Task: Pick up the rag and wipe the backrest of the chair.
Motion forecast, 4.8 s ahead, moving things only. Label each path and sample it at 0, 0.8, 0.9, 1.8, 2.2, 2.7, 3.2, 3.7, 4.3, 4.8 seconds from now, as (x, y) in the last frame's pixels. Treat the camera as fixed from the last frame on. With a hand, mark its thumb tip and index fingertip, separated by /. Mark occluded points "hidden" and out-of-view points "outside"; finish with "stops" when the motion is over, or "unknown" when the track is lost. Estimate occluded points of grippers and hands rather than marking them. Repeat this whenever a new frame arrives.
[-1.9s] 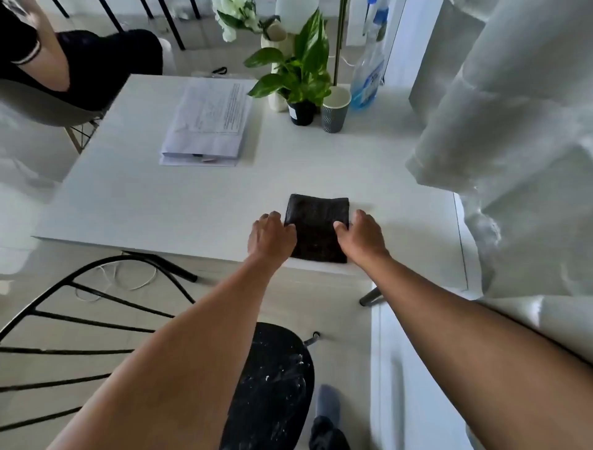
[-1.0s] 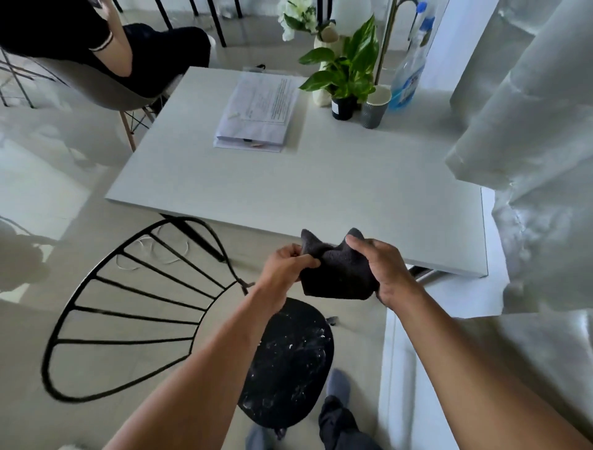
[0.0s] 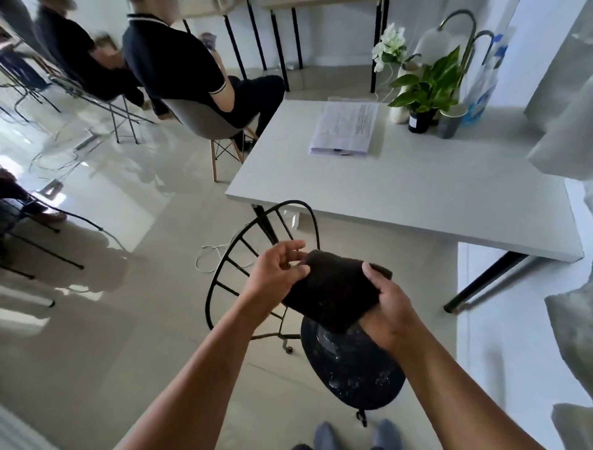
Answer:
dark grey rag: (334, 289) (326, 246) (321, 261) (294, 195) (318, 237) (319, 244) (284, 218) (307, 266) (286, 247) (285, 242)
left hand: (304, 268)/(304, 245) (276, 216)/(277, 196) (275, 217)/(278, 197) (270, 223)/(280, 196) (271, 225)/(280, 196) (269, 226)/(280, 198) (263, 223)/(276, 198) (266, 221)/(278, 199) (269, 209)/(279, 202) (268, 210)/(279, 201)
right hand: (366, 266)/(347, 271) (331, 235)/(329, 240) (330, 244)/(327, 251) (290, 203)/(292, 193) (316, 242)/(317, 240) (315, 230)/(321, 235) (276, 228)/(286, 212) (301, 259)/(305, 260) (267, 252)/(280, 238) (268, 239)/(278, 229)

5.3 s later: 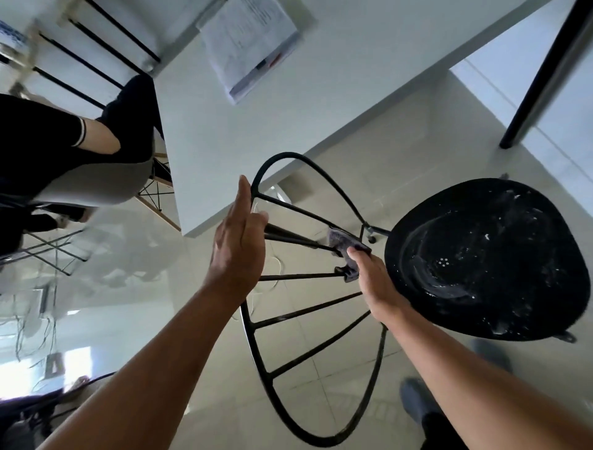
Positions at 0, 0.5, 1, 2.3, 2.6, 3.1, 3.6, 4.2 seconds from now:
dark grey rag: (347, 250) (356, 234) (353, 230) (364, 226) (369, 211) (340, 189) (257, 167) (345, 250)
left hand: (259, 209)/(244, 174) (270, 240)/(234, 192) (265, 246)/(236, 195) (267, 247)/(233, 193) (266, 245)/(233, 192) (265, 249)/(233, 193) (245, 247)/(216, 206) (238, 247)/(255, 234)
right hand: (347, 246)/(341, 250) (342, 222)/(331, 223) (342, 239)/(347, 228) (358, 207)/(357, 218) (365, 193)/(361, 202) (324, 171)/(327, 190) (256, 196)/(257, 170) (331, 259)/(330, 258)

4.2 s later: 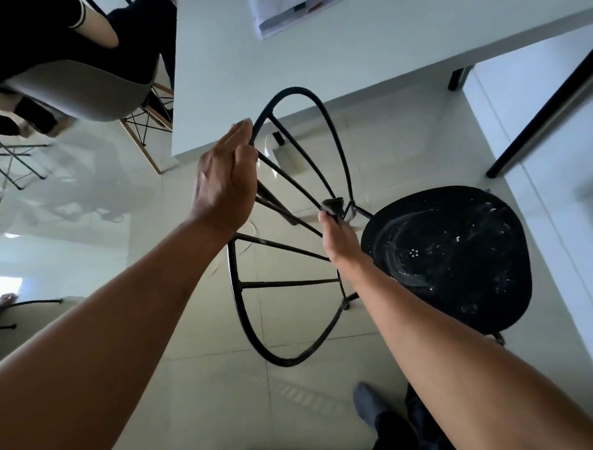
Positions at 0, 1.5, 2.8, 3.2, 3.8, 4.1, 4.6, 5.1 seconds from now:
dark grey rag: (334, 209) (322, 241) (342, 248) (335, 256) (254, 249) (327, 296) (272, 301) (327, 281)
left hand: (243, 151)/(260, 149) (260, 201)/(233, 146) (252, 203)/(229, 148) (250, 201)/(228, 150) (230, 194)/(250, 186) (242, 208)/(223, 166) (241, 208)/(225, 167) (246, 217)/(221, 169)
right hand: (319, 212)/(316, 215) (321, 245)/(309, 242) (338, 259)/(335, 271) (333, 260)/(322, 261) (251, 291)/(237, 246) (311, 290)/(306, 291) (278, 339)/(262, 290) (331, 287)/(316, 280)

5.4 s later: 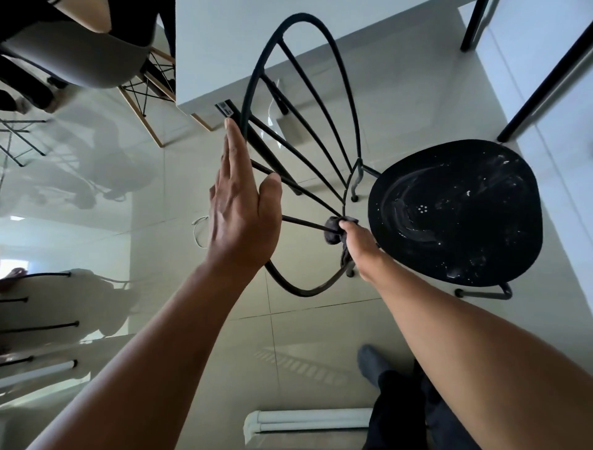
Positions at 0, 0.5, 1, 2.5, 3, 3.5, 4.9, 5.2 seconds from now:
dark grey rag: (338, 232) (291, 223) (322, 288) (350, 251) (347, 220) (294, 222) (305, 10) (307, 162)
left hand: (270, 175)/(229, 120) (258, 160)/(235, 119) (261, 170)/(222, 119) (273, 163)/(223, 118) (260, 159)/(225, 119) (246, 171)/(226, 128) (254, 181)/(224, 128) (257, 185)/(223, 123)
right hand: (342, 225)/(335, 229) (284, 274)/(256, 241) (334, 314)/(314, 284) (355, 232)/(351, 242) (336, 224)/(329, 223) (296, 222)/(288, 239) (297, 11)/(269, 5) (303, 189)/(283, 158)

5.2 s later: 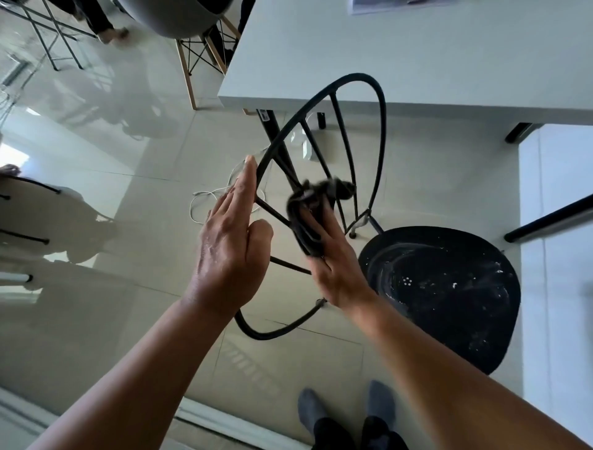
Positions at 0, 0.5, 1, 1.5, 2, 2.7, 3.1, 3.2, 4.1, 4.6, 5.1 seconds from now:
dark grey rag: (312, 212) (356, 241) (344, 101) (339, 130) (367, 226) (353, 44) (353, 133) (364, 179) (332, 269) (285, 267) (294, 311)
left hand: (254, 224)/(246, 155) (297, 185)/(276, 118) (297, 185)/(283, 113) (310, 165)/(308, 88) (313, 169)/(307, 83) (314, 167)/(308, 82) (302, 136)/(305, 79) (303, 135)/(304, 79) (271, 249)/(237, 185) (252, 233)/(232, 189) (264, 247)/(232, 199)
right hand: (299, 235)/(292, 199) (360, 218)/(355, 234) (373, 73)/(351, 72) (324, 176)/(332, 142) (372, 212)/(366, 222) (345, 77)/(334, 70) (335, 165)/(333, 139) (349, 189)/(342, 182) (318, 255)/(315, 274) (266, 302)/(262, 259) (283, 342)/(281, 303)

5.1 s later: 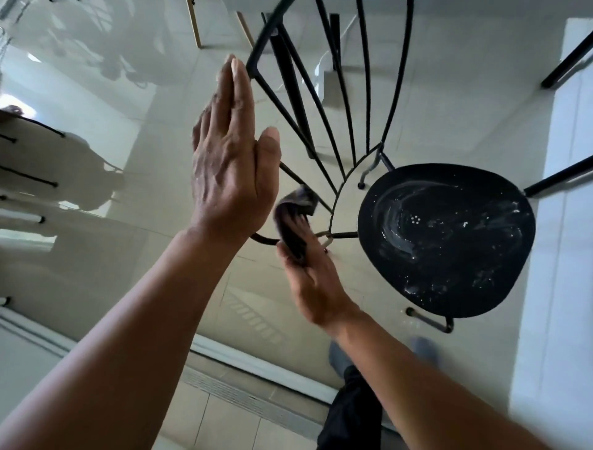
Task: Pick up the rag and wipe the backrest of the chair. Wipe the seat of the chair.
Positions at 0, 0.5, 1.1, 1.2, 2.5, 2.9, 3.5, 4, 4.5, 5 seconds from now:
dark grey rag: (295, 221) (325, 229) (411, 235) (418, 238) (391, 211) (414, 185) (416, 187) (414, 201) (420, 217) (437, 281)
left hand: (263, 127)/(228, 68) (257, 178)/(206, 138) (374, 248)/(386, 246) (383, 226)/(406, 231) (369, 247)/(352, 226) (380, 253)/(358, 229) (380, 234)/(365, 203) (378, 232)/(367, 203) (385, 235)/(373, 210) (384, 237)/(370, 214)
right hand: (282, 250)/(282, 214) (326, 239)/(326, 234) (420, 209)/(397, 218) (429, 213)/(403, 223) (377, 243)/(364, 226) (393, 200)/(391, 178) (394, 203)/(391, 180) (395, 219)/(386, 192) (389, 233)/(387, 207) (408, 294)/(400, 269)

